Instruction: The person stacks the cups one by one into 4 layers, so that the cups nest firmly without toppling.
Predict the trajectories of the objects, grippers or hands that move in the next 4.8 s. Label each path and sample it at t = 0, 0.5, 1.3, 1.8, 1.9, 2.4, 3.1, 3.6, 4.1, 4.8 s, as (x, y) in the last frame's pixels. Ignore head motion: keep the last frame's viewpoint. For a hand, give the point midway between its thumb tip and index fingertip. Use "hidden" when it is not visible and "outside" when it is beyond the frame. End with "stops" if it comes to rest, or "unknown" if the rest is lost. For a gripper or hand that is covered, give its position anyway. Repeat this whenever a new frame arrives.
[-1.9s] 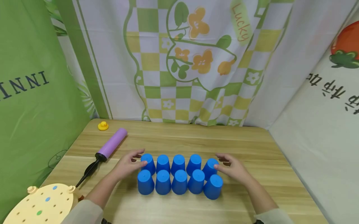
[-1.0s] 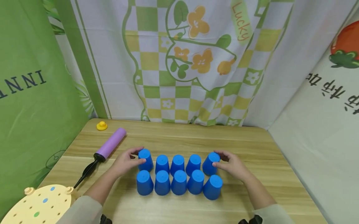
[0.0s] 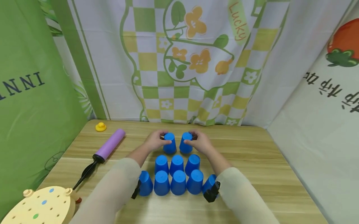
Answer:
blue plastic cup: (162, 164) (162, 164) (162, 164) (162, 164) (162, 164) (161, 163) (156, 148) (157, 146) stops
left hand: (173, 136) (175, 138) (166, 139) (166, 154) (166, 156) (164, 158) (159, 140) (161, 138) (160, 138) (149, 159)
right hand: (189, 136) (188, 140) (195, 141) (197, 154) (196, 156) stops

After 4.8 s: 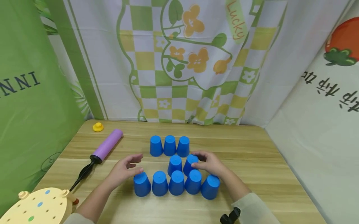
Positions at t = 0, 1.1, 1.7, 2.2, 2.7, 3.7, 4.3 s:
blue plastic cup: (191, 163) (197, 148) stops
blue plastic cup: (142, 184) (142, 184) (141, 184) (141, 184) (142, 184) (141, 165) (157, 137)
blue plastic cup: (210, 187) (210, 187) (210, 187) (210, 187) (210, 187) (210, 169) (197, 141)
left hand: (147, 160) (145, 173) (145, 174) (146, 174) (145, 174) (144, 155) (161, 127)
right hand: (194, 158) (201, 140) (201, 140) (211, 148) (215, 173) (213, 161) (201, 133)

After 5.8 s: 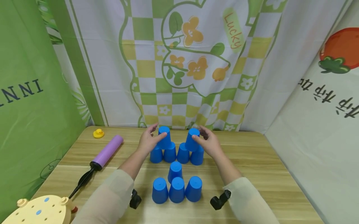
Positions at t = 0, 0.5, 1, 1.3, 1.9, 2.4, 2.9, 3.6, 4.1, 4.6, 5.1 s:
blue plastic cup: (194, 189) (194, 189) (194, 189) (194, 189) (193, 189) (194, 184) (191, 154) (182, 128) (179, 134) (178, 137) (178, 137)
left hand: (165, 128) (158, 143) (162, 165) (165, 176) (166, 181) stops
right hand: (199, 131) (206, 142) (202, 161) (197, 174) (194, 181) (194, 176) (195, 147) (183, 121) (179, 127) (178, 130) (177, 130)

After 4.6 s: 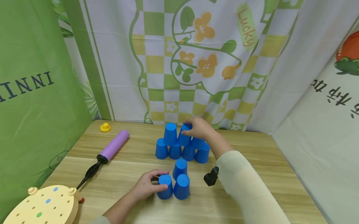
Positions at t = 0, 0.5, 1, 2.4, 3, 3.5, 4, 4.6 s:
blue plastic cup: (165, 187) (165, 187) (165, 187) (165, 186) (165, 185) (167, 156) (173, 121) (179, 117)
blue plastic cup: (182, 187) (182, 187) (182, 187) (182, 187) (185, 186) (193, 161) (196, 128) (197, 120)
left hand: (171, 177) (171, 177) (171, 177) (171, 177) (170, 174) (171, 145) (178, 111) (185, 106)
right hand: (185, 127) (184, 128) (186, 126) (184, 179) (188, 176) (197, 154) (200, 120) (200, 111)

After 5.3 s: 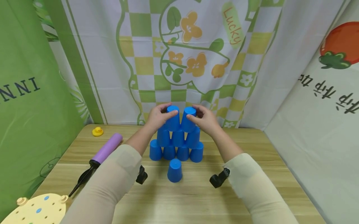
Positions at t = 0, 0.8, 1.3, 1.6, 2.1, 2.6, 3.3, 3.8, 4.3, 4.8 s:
blue plastic cup: (174, 170) (174, 170) (174, 170) (174, 170) (174, 170) (175, 171) (177, 166) (182, 139) (182, 104) (179, 99)
left hand: (177, 107) (162, 116) (154, 130) (153, 138) (156, 141) stops
right hand: (192, 110) (195, 116) (193, 132) (188, 142) (180, 154) (176, 161) (180, 156) (186, 129) (186, 93) (183, 87)

